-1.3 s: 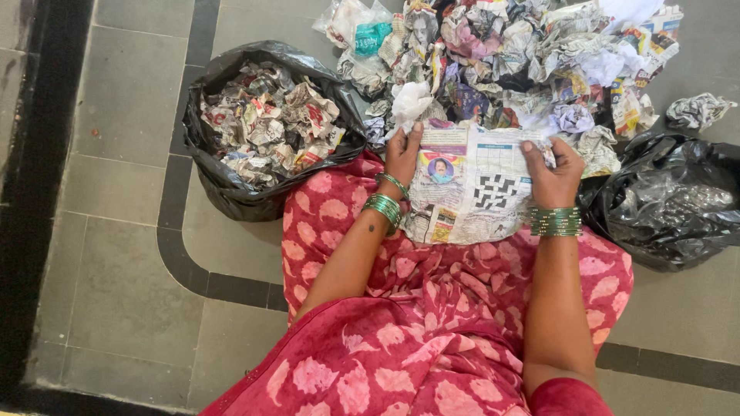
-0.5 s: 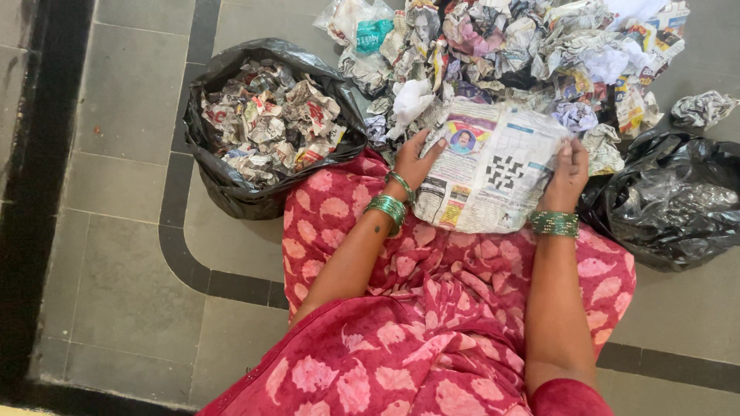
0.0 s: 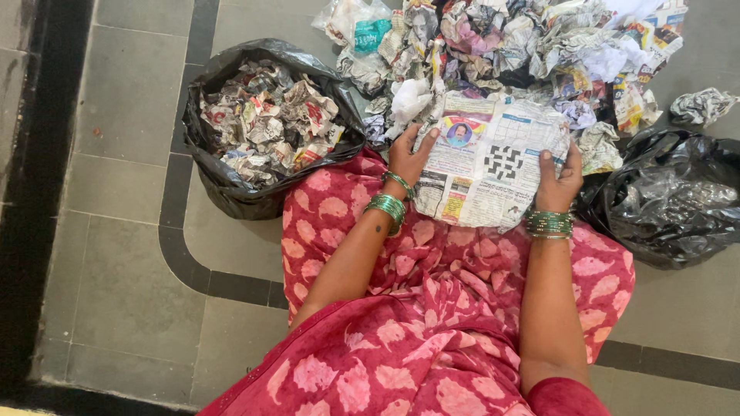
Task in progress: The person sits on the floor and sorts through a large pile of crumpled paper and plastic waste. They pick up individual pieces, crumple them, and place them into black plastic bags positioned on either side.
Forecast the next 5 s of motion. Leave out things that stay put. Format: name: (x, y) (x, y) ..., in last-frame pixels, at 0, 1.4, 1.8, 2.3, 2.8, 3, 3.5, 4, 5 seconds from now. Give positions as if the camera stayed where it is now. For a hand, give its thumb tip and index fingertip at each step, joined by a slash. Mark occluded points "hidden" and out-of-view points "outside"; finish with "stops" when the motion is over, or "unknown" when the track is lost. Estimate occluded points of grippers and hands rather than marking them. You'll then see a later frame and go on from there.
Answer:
newspaper sheet with crossword: (490, 159) (498, 136) (555, 98) (435, 138) (435, 139) (433, 148) (463, 153) (473, 150) (489, 157)
left hand: (434, 132)/(430, 130) (436, 142)/(423, 108) (428, 130)/(430, 108) (399, 138)/(428, 130) (403, 129)/(438, 127) (407, 128)/(444, 129) (398, 126)/(439, 126) (414, 134)/(397, 108) (426, 143)/(425, 113)
right hand: (545, 153)/(565, 135) (545, 159)/(598, 126) (584, 130)/(636, 110) (414, 184)/(412, 143) (423, 208)/(438, 149) (437, 197)/(478, 133) (515, 161)/(545, 136) (526, 171)/(561, 140) (547, 181)/(569, 138)

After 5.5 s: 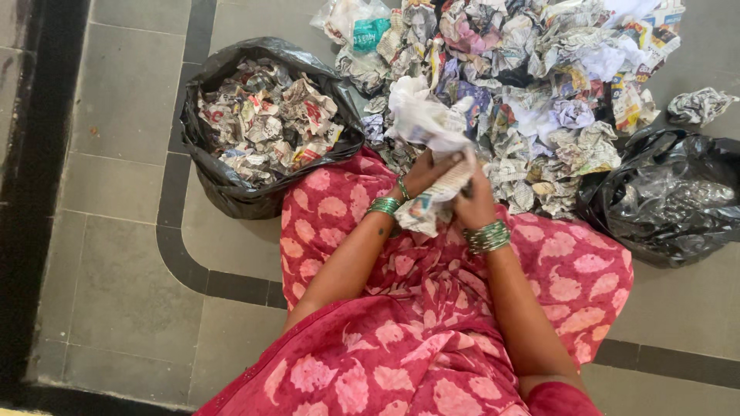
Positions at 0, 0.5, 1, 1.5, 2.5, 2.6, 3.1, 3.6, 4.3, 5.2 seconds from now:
newspaper sheet with crossword: (435, 156) (415, 129) (453, 153) (455, 131) (459, 158) (460, 156) (426, 144) (386, 160) (326, 94) (292, 125)
left hand: (453, 161)/(453, 145) (426, 136)/(438, 126) (459, 169)/(472, 171) (441, 149)/(452, 139) (446, 157)/(467, 153) (458, 166)/(459, 146) (414, 142)/(421, 133) (356, 135)/(388, 126) (252, 156)/(232, 137) (236, 170)/(178, 152)
right hand: (453, 187)/(461, 151) (403, 211)/(420, 169) (462, 141)/(470, 155) (459, 146)/(473, 122) (470, 130)/(460, 149) (480, 126)/(467, 141) (415, 155)/(410, 137) (377, 164)/(374, 141) (311, 104)/(326, 55) (310, 148)/(278, 132)

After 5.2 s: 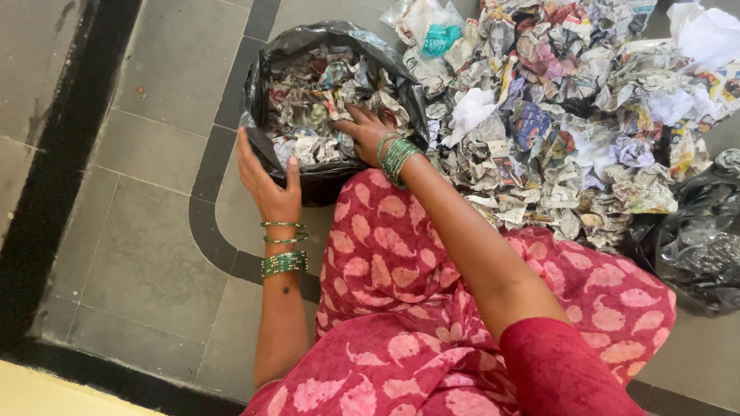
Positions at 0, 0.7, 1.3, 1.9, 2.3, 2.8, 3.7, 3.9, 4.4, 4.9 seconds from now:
newspaper sheet with crossword: (347, 119) (362, 120) hidden hidden hidden hidden hidden hidden hidden hidden
black bag of crumpled paper: (333, 113) (341, 95) (350, 98) stops
clear plastic wrapper: hidden hidden hidden (526, 179) (524, 179) (551, 174) (518, 184) (522, 184) (517, 188) (521, 190)
left hand: (294, 158)/(243, 131) (321, 148)/(278, 139) (441, 155)/(441, 128) (488, 197)/(501, 171) (496, 191)/(509, 168) (524, 182)/(526, 163) (505, 177)/(503, 178) (508, 177)/(506, 180) (506, 177)/(514, 168) (515, 186)/(526, 169)
right hand: (361, 145)/(332, 124) (385, 141)/(363, 116) (565, 217)/(559, 192) (551, 193)/(546, 184) (528, 190)/(537, 173) (552, 193)/(560, 181) (532, 187)/(537, 172) (535, 191)/(542, 168) (537, 193)/(531, 176) (517, 202)/(524, 177)

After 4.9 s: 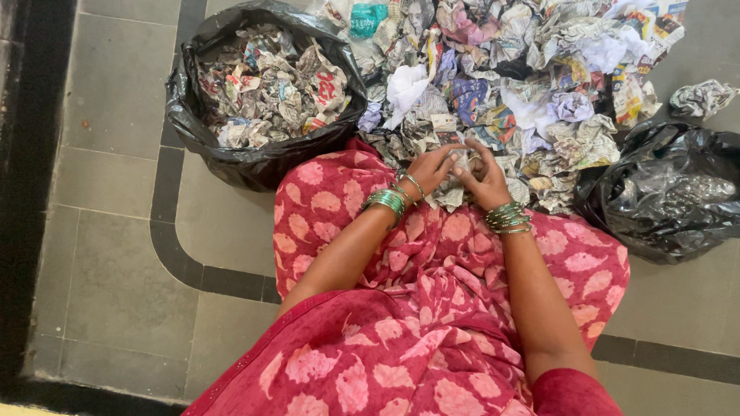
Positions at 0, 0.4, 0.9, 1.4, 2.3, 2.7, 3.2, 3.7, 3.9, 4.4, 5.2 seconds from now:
clear plastic wrapper: (461, 161) (464, 163) (463, 167) (458, 157) (464, 154) (463, 157) (483, 172) (663, 204) (709, 207) (650, 179) (648, 180)
left hand: (455, 157)/(463, 139) (453, 157)/(465, 137) (464, 171)/(465, 134) (454, 150)/(458, 141) (456, 162)/(463, 141) (453, 160)/(457, 148) (469, 169)/(472, 156) (598, 215)/(625, 188) (615, 216)/(627, 190) (595, 205)/(607, 166) (451, 166)/(455, 145)
right hand: (459, 173)/(463, 147) (462, 165)/(461, 152) (464, 167)/(459, 154) (468, 162)/(457, 163) (469, 156)/(467, 148) (462, 164)/(464, 145) (487, 181)/(491, 162) (680, 195)/(697, 200) (733, 204)/outside (642, 190)/(673, 166) (512, 172)/(509, 162)

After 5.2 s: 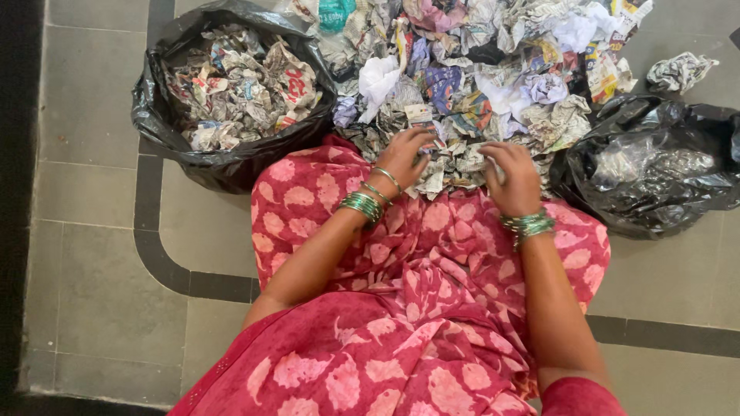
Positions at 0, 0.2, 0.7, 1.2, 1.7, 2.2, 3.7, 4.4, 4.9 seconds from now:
small white printed paper scrap: hidden hidden (436, 153) (444, 150) (452, 131) (422, 119) (447, 159) (442, 153) (437, 156)
left hand: (428, 158)/(431, 137) (414, 166)/(405, 127) (406, 142)/(407, 115) (432, 145)/(428, 125) (407, 123)/(401, 98) (414, 129)/(402, 110) (444, 170)/(444, 139) (428, 143)/(437, 135) (427, 137)/(432, 132)
right hand: (487, 161)/(483, 151) (429, 170)/(436, 126) (466, 141)/(472, 117) (434, 162)/(448, 133) (465, 149)/(472, 133) (485, 136)/(493, 134) (450, 154)/(460, 142) (443, 160)/(448, 153) (447, 157)/(450, 148)

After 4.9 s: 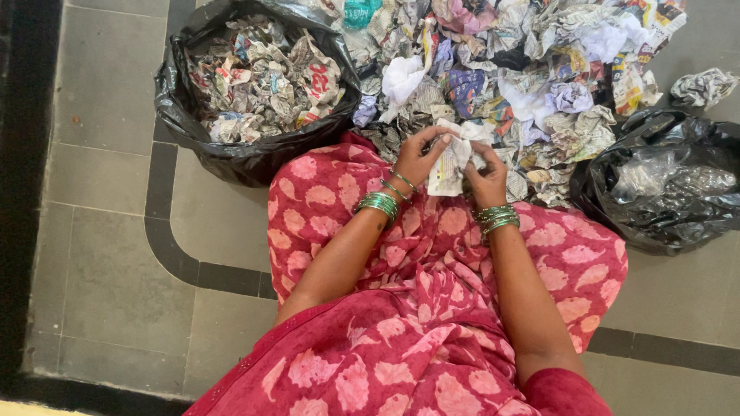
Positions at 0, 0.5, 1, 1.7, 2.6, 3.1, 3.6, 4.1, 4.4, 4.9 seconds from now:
small white printed paper scrap: (456, 158) (470, 164) (464, 154) (467, 160) (480, 141) (482, 146) (485, 162) (445, 149) (457, 160) (455, 144)
left hand: (447, 139)/(452, 134) (461, 157)/(454, 139) (431, 142)/(439, 135) (451, 141)/(437, 139) (467, 138)/(462, 131) (465, 143)/(467, 129) (464, 169)/(471, 164) (460, 158)/(461, 128) (448, 156)/(472, 161) (438, 145)/(454, 136)
right hand: (466, 160)/(469, 150) (499, 144)/(493, 164) (493, 142)/(493, 141) (500, 144)/(493, 156) (497, 140)/(508, 126) (493, 157)/(519, 121) (493, 158)/(509, 160) (438, 174)/(437, 150) (466, 144)/(467, 150) (455, 139)/(456, 115)

